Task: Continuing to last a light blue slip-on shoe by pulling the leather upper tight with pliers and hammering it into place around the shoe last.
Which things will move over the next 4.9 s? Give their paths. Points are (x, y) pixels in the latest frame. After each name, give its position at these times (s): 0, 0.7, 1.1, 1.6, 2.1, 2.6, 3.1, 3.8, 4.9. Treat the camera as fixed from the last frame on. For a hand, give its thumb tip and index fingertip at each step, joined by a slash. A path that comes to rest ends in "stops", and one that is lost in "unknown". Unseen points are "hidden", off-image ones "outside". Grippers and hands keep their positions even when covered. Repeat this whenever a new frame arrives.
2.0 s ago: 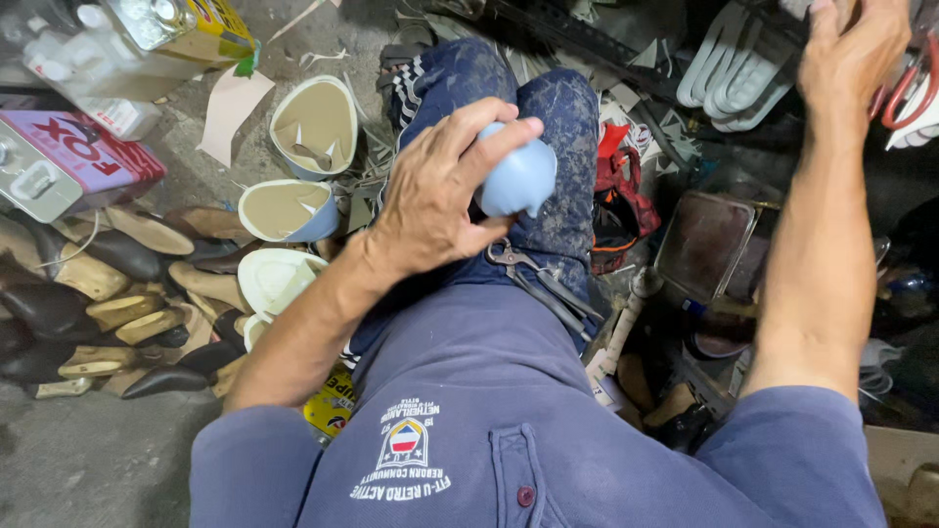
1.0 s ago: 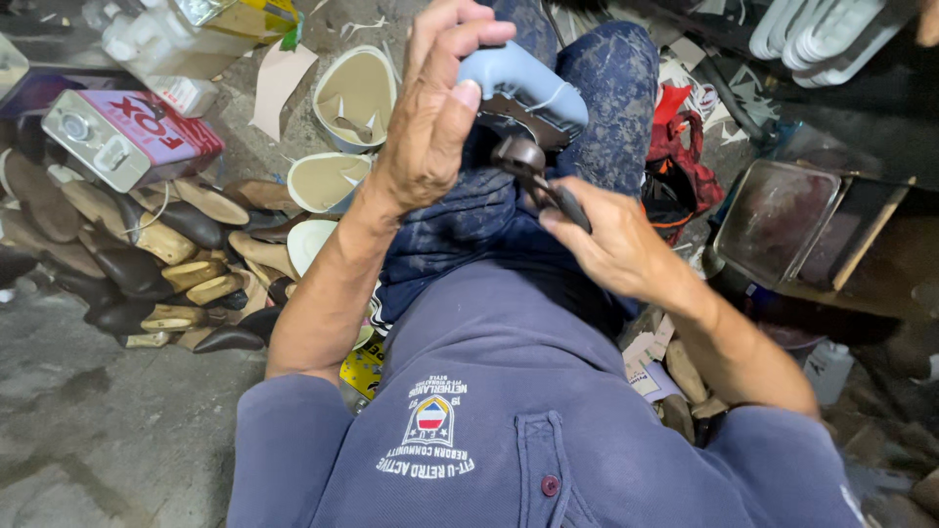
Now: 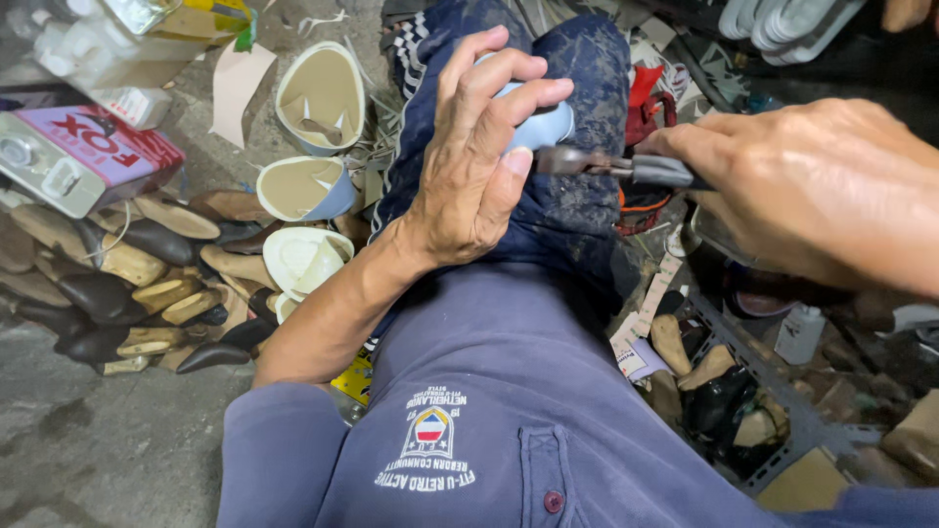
light blue slip-on shoe on a last: (528, 117) (496, 104) (504, 114) (496, 105) (499, 104) (502, 101) (504, 105) (519, 94) (516, 105)
metal pincers with black handles: (624, 167) (571, 175) (588, 168) (575, 186) (582, 165) (565, 181) (541, 195) (563, 264) (563, 264)
cobbler's hammer with wooden handle: (907, 15) hidden hidden hidden hidden hidden hidden hidden (743, 100)
left hand: (516, 153)/(557, 87) (497, 141)/(535, 98) (496, 151)/(533, 99) (502, 141)/(537, 100) (498, 132)/(525, 94) (503, 127)/(525, 90) (492, 134)/(512, 95) (541, 96)/(522, 24) (560, 119)/(520, 1)
right hand: (679, 186)/(669, 151) (612, 223)/(611, 167) (644, 197)/(610, 144) (619, 231)/(616, 174) (631, 194)/(598, 138) (588, 211)/(591, 167) (557, 216)/(555, 195) (817, 18)/(801, 8) (660, 127)/(649, 100)

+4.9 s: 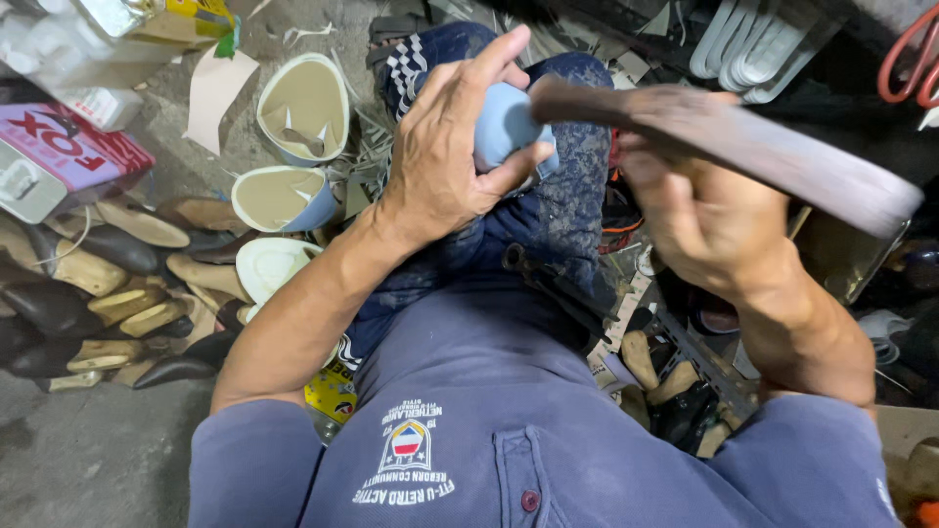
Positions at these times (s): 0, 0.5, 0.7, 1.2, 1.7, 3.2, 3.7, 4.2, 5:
light blue slip-on shoe on a last: (511, 129) (514, 117) (511, 115) (518, 128) (506, 136) (529, 147) (527, 152) (515, 155) (530, 170)
cobbler's hammer with wooden handle: (712, 135) (688, 169) (635, 170) (672, 166) (728, 116) (614, 193) (647, 166) (567, 180) (727, 195)
left hand: (551, 144)/(518, 35) (559, 134)/(521, 20) (557, 143)/(521, 19) (563, 145)/(519, 25) (552, 166)/(512, 34) (434, 114)/(496, 100) (432, 117)/(494, 106) (413, 100)/(481, 99) (567, 191)/(556, 131)
right hand: (643, 157)/(631, 131) (615, 170)/(611, 144) (600, 168)/(617, 160) (601, 157)/(607, 140) (669, 140)/(644, 136) (626, 201)/(647, 186) (581, 201)/(567, 179) (536, 182)/(535, 161) (682, 207)/(673, 176)

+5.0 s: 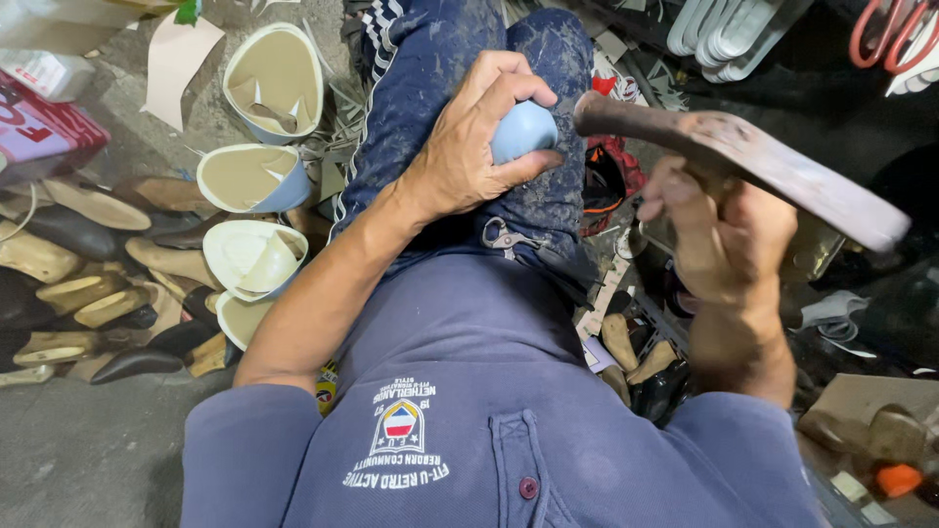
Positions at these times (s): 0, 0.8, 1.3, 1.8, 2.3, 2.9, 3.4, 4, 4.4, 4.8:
light blue slip-on shoe on a last: (522, 135) (527, 139) (498, 152) (486, 150) (467, 137) (456, 135) (444, 139) (427, 143) (488, 148) (514, 110)
cobbler's hammer with wooden handle: (726, 154) (642, 137) (703, 162) (664, 152) (596, 149) (618, 149) (576, 151) (587, 152) (656, 145) (502, 174)
left hand: (561, 157)/(550, 94) (568, 175)/(554, 73) (532, 175)/(527, 104) (510, 167)/(506, 105) (484, 165)/(475, 102) (456, 160)/(449, 95) (444, 157)/(434, 93) (380, 149)/(355, 92) (409, 152)/(401, 111) (454, 150)/(424, 70)
right hand: (680, 167)/(670, 138) (608, 156)/(587, 123) (632, 167)/(626, 157) (614, 163)/(619, 150) (565, 162)/(566, 180) (561, 156)/(540, 183) (535, 161)/(529, 138) (554, 154)/(543, 185) (614, 156)/(612, 155) (531, 193)/(510, 162)

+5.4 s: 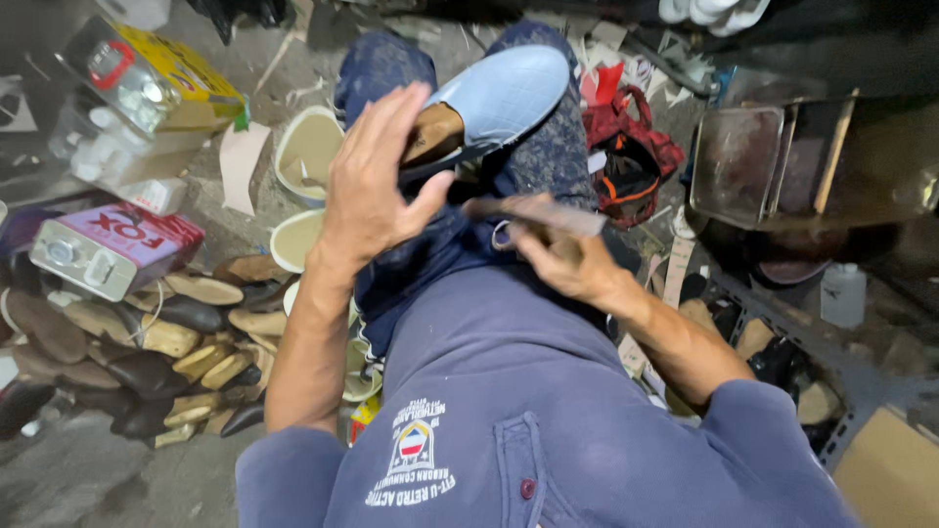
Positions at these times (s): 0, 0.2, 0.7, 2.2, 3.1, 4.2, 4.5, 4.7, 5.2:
light blue slip-on shoe on a last: (477, 109) (490, 117) (500, 121) (500, 114) (486, 114) (457, 134) (456, 131) (457, 132) (469, 141)
cobbler's hammer with wooden handle: (540, 220) (631, 162) (629, 59) (626, 127) hidden hidden hidden hidden hidden
left hand: (450, 170)/(421, 93) (496, 145)/(471, 98) (512, 154)/(493, 112) (504, 135)/(480, 95) (458, 131)/(458, 88) (392, 119)/(471, 89) (392, 114)/(471, 88) (393, 111)/(473, 87) (430, 123)/(492, 106)
right hand: (512, 227)/(496, 205) (588, 179)/(567, 160) (572, 94)/(573, 84) (595, 135)/(595, 105) unknown

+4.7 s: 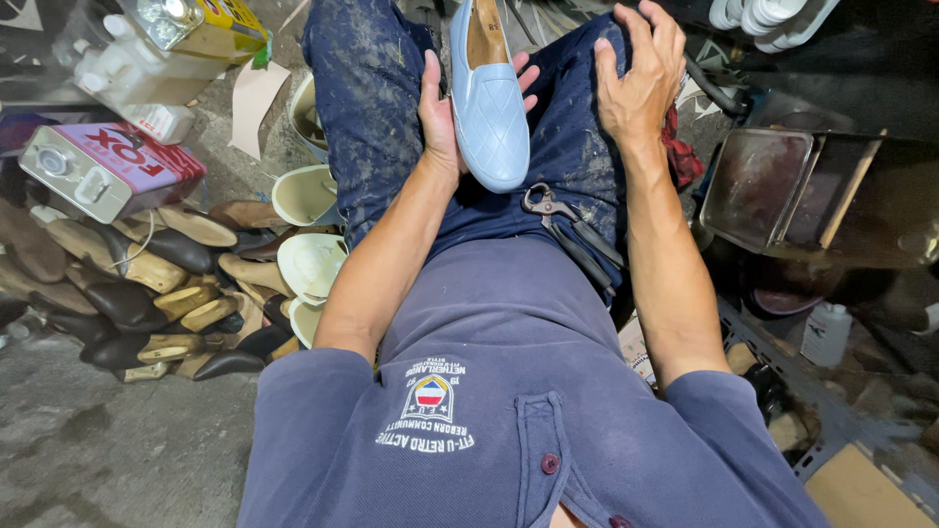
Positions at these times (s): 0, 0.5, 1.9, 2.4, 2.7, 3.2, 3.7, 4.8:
light blue slip-on shoe on a last: (489, 94) (501, 104) hidden outside (351, 6) (356, 2) outside outside
metal pincers with black handles: (571, 229) (571, 229) (478, 150) (485, 136) (471, 143) (479, 135) (497, 64) (550, 128)
left hand: (426, 58)/(512, 49) (465, 75)/(531, 71) unknown
right hand: (604, 43)/(618, 9) (639, 39)/(633, 20) (476, 169)/(452, 153) (479, 150)/(457, 145) (479, 164)/(476, 148) (492, 151)/(458, 146) (506, 118)/(495, 109) (544, 142)/(504, 138)

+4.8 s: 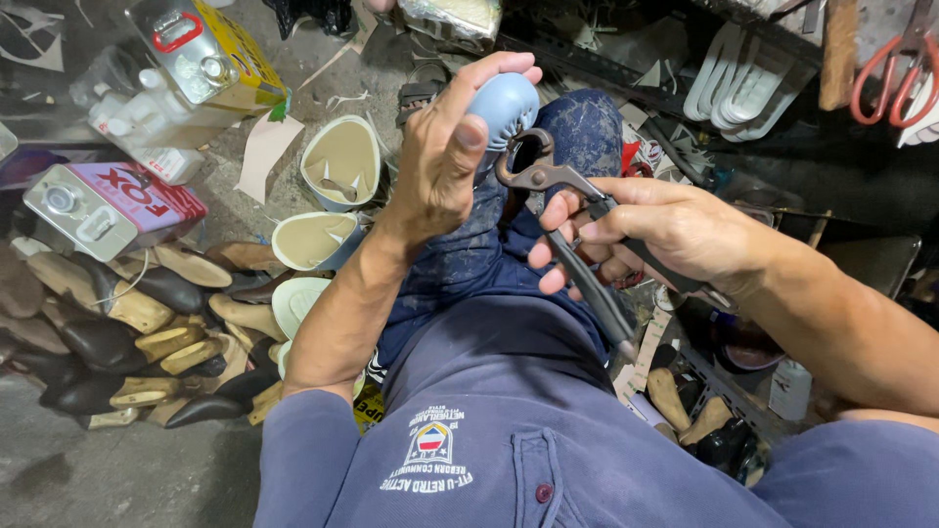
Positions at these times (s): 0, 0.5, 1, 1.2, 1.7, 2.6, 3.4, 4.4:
light blue slip-on shoe on a last: (502, 111) (451, 102) (481, 192) (489, 206) (563, 196) (562, 192) (562, 192) (535, 221)
metal pincers with black handles: (590, 223) (533, 189) hidden hidden hidden hidden hidden hidden
cobbler's hammer with wooden handle: (838, 56) (838, 56) (838, 56) (838, 56) (860, 42) (902, 17) (789, 102) (766, 153)
left hand: (466, 129)/(525, 60) (378, 57)/(461, 21) (519, 221)/(523, 155) (521, 243)/(542, 175) (587, 219)/(606, 172) (629, 208)/(612, 179) (619, 202)/(611, 173) (554, 247)/(565, 208)
right hand: (586, 235)/(550, 227) (548, 212)/(548, 214) unknown

